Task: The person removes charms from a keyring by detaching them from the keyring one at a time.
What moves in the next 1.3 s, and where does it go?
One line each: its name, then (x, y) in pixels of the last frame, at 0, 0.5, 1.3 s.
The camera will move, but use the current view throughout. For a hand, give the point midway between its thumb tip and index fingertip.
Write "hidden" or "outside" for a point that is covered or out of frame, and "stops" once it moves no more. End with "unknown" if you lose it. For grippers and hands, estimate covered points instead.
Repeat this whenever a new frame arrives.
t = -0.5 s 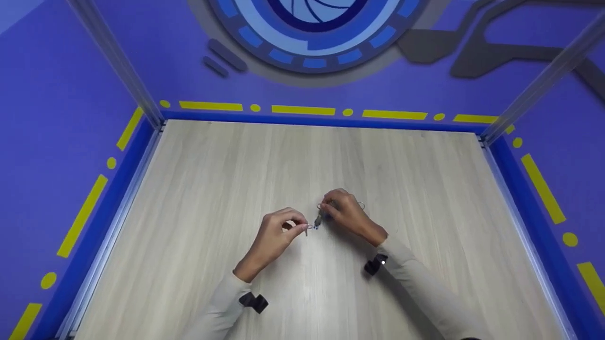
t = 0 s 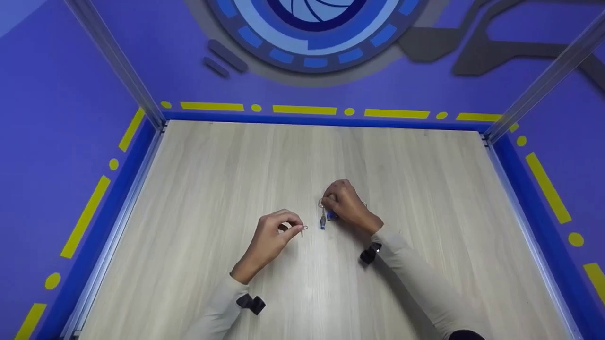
small metal keyring: (303, 229) (298, 230) (289, 211)
right hand: (327, 204) (336, 205) (370, 212)

